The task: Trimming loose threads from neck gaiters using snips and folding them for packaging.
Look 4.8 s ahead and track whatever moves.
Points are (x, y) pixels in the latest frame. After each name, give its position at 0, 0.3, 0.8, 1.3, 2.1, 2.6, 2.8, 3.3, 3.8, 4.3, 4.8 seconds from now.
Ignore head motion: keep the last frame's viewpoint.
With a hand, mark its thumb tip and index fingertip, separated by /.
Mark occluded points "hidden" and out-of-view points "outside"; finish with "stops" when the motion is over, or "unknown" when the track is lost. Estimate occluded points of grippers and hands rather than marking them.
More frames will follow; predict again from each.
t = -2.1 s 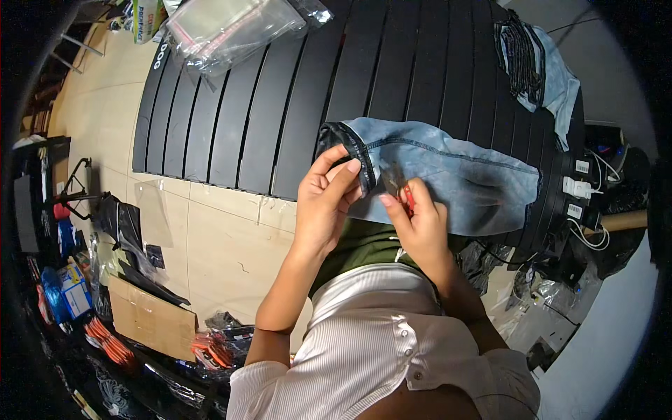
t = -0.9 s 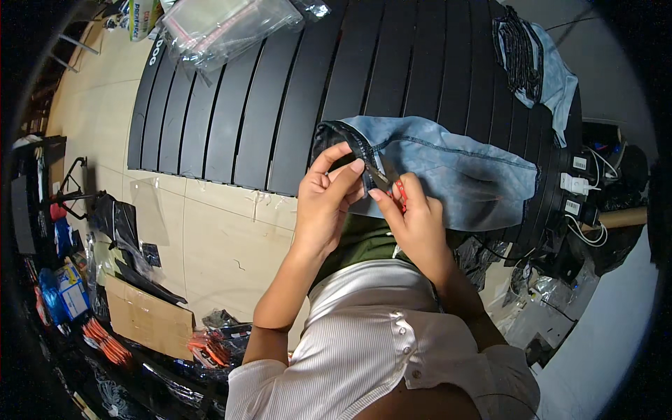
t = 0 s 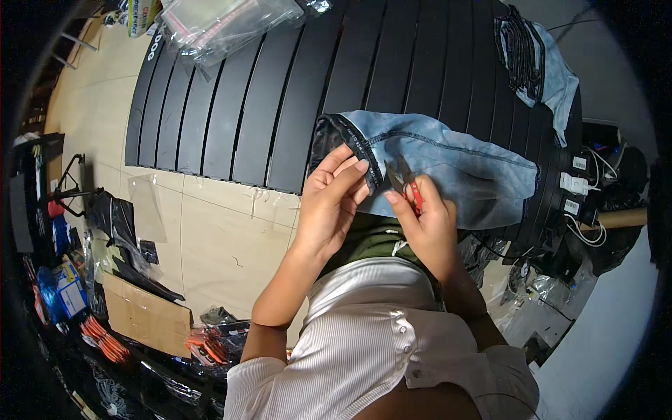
light blue neck gaiter with black trim: (439, 166) (440, 166) (439, 167) (440, 167) (439, 168) (429, 171) (431, 171) (491, 144) (472, 149) (472, 138) (454, 147)
red-handled thread snips: (408, 187) (401, 187) (397, 183) (395, 178) (409, 189) (539, 163) (542, 167) (597, 229) (579, 223) hidden hidden
left hand: (360, 163)/(357, 144) (361, 163)/(362, 147) (360, 164)/(357, 150) (362, 163)/(357, 147) (360, 163)/(352, 141) (338, 137)/(348, 137) (340, 118)/(356, 129) (170, 172)/(198, 158) (282, 84)/(317, 95) (360, 125)/(377, 136) (346, 129)/(365, 136)
right hand: (392, 193)/(415, 202) (385, 193)/(408, 203) (381, 188)/(403, 197) (380, 187)/(401, 193) (390, 199)/(415, 203) (523, 155)/(535, 156) (526, 161)/(535, 172) (616, 211)/(613, 230) (595, 198)/(593, 211) (424, 186)/(444, 190) (354, 234)/(376, 227)

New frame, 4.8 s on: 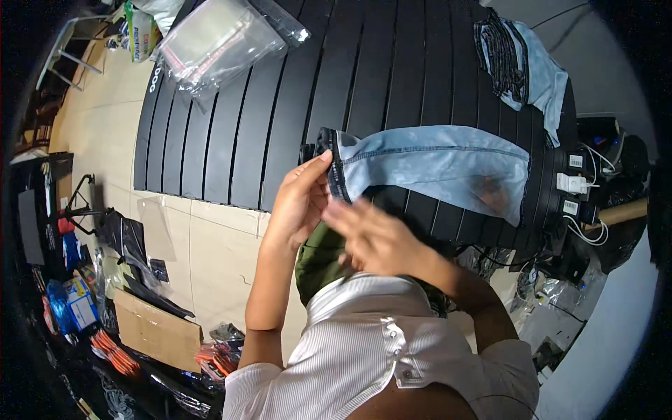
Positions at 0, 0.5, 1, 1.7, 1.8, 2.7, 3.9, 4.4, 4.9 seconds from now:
red-handled thread snips: hidden hidden hidden (413, 232) (415, 227) (402, 212) (404, 200) (398, 202) (396, 202)
left hand: (326, 153)/(345, 157) (336, 158)/(353, 162) (337, 166)/(352, 168) (354, 173)/(363, 157) (356, 176)/(363, 157) (372, 202)/(348, 155) (376, 201)/(347, 152) (369, 198)/(357, 162) (368, 198)/(353, 162)
right hand: (342, 250)/(363, 242) (408, 269)/(406, 243) (395, 217)/(410, 224) (394, 246)/(407, 227) (398, 238)/(410, 220) (389, 217)/(406, 210) (395, 208)/(409, 211) (385, 213)/(402, 211) (388, 213)/(404, 216)

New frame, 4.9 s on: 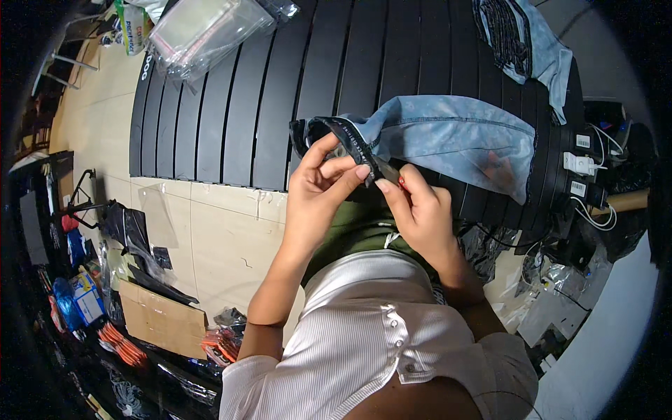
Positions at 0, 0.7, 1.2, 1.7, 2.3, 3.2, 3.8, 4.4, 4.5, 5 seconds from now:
light blue neck gaiter with black trim: (430, 132) (430, 132) (429, 131) (429, 131) (428, 132) (428, 131) (427, 130) (425, 134) (421, 135) (447, 138)
red-handled thread snips: (392, 175) (391, 175) (390, 174) (387, 170) (391, 169) (391, 167) (388, 169) (321, 266) (326, 263) (349, 249)
left hand: (360, 170)/(344, 134) (351, 168)/(337, 130) (363, 178)/(344, 128) (363, 176)/(344, 128) (366, 178)/(349, 130) (368, 180)/(351, 132) (363, 185)/(345, 136) (313, 150)/(304, 107) (301, 139)/(300, 100) (316, 114)/(325, 102)
right hand: (383, 186)/(400, 190) (401, 199)/(405, 177) (374, 187)/(393, 176) (375, 179)/(394, 174) (378, 181)/(396, 176) (374, 179)/(396, 175) (371, 178)/(394, 176) (312, 261)/(321, 247) (305, 247)/(298, 234) (351, 256)/(353, 246)

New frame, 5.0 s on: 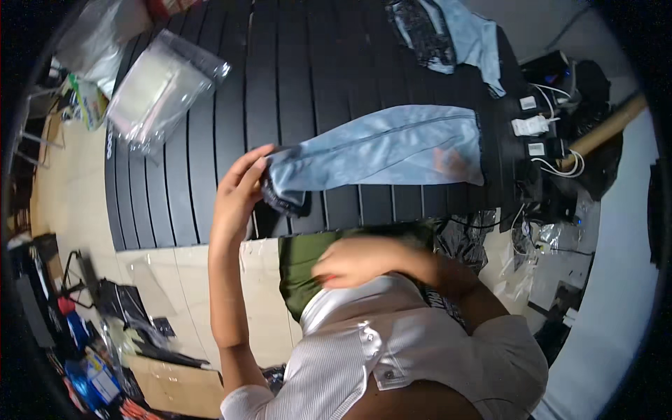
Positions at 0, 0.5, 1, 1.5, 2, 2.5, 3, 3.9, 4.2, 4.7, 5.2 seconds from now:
light blue neck gaiter with black trim: (383, 150) (385, 144) (376, 101) (348, 130) (335, 128) (343, 128) (358, 139) (332, 158) (337, 151) (338, 157) (341, 158)
red-handled thread snips: (327, 277) (483, 112) (525, 148) (472, 132) hidden hidden hidden (450, 127) (466, 143) (431, 126) (428, 201)
left hand: (260, 165)/(267, 151) (276, 166)/(275, 146) (246, 171)/(221, 108) (284, 181)/(265, 148) (285, 196)/(253, 156) (280, 198)/(282, 179) (314, 233)/(323, 215) (415, 134)/(419, 128) (401, 162)/(387, 170) (383, 190)/(387, 169) (393, 194)/(390, 147)
right hand: (329, 282)/(329, 273) (465, 114)/(476, 125) (527, 114)/(529, 112) (460, 124)/(457, 122) (296, 177)/(294, 167) (325, 219)/(315, 215) (477, 135)/(490, 138) (429, 140)/(418, 133) (445, 168)/(447, 153) (435, 134)/(416, 136) (408, 220)/(424, 197)

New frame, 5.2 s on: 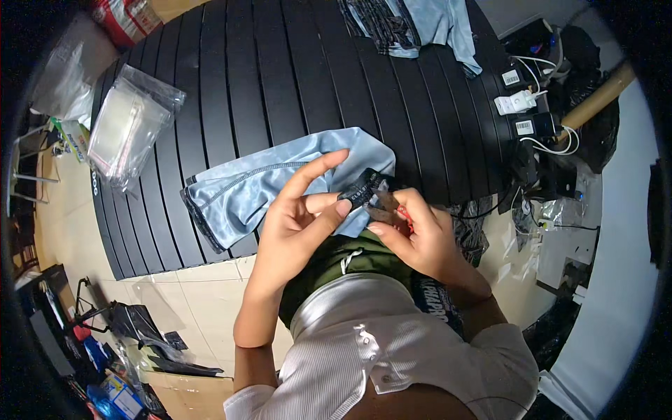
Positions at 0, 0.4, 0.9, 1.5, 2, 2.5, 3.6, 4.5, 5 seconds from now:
light blue neck gaiter with black trim: (286, 178) (284, 178) (281, 178) (341, 132) (327, 111) (344, 156) stops
red-handled thread snips: (393, 209) (379, 210) (410, 204) (479, 111) (468, 100) (453, 87) (309, 214) stops
left hand: (346, 210)/(339, 158) (346, 213)/(339, 161) (334, 198)/(323, 156) outside (203, 167)/(203, 157) (242, 227)/(245, 215) (290, 232)/(280, 202) stops
right hand: (371, 232)/(388, 205) (363, 224)/(381, 204) (382, 210)/(404, 195) (449, 128)/(460, 97) (347, 129)/(358, 89) (420, 94)/(436, 95) (297, 233)/(320, 219) (307, 224)/(327, 217) (304, 228)/(322, 218)

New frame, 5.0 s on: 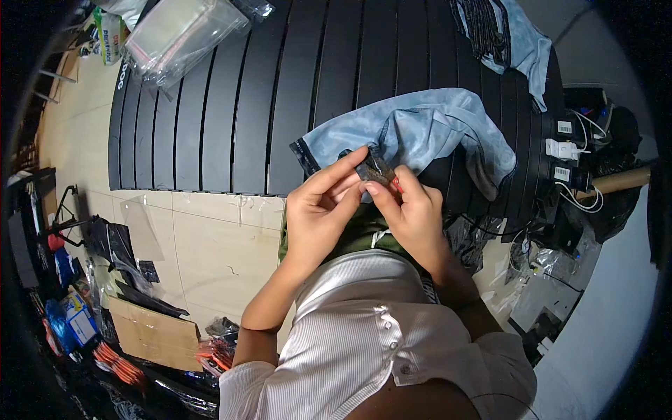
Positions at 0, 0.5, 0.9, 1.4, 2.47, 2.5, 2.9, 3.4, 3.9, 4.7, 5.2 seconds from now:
light blue neck gaiter with black trim: (415, 127) (414, 127) (413, 127) (413, 126) (404, 135) (404, 135) (404, 135) (427, 125) (424, 127) (328, 197) (360, 201)
red-handled thread snips: (386, 176) (385, 178) (383, 179) (383, 177) (315, 234) (318, 238) (448, 200) (527, 174) (531, 179) stops

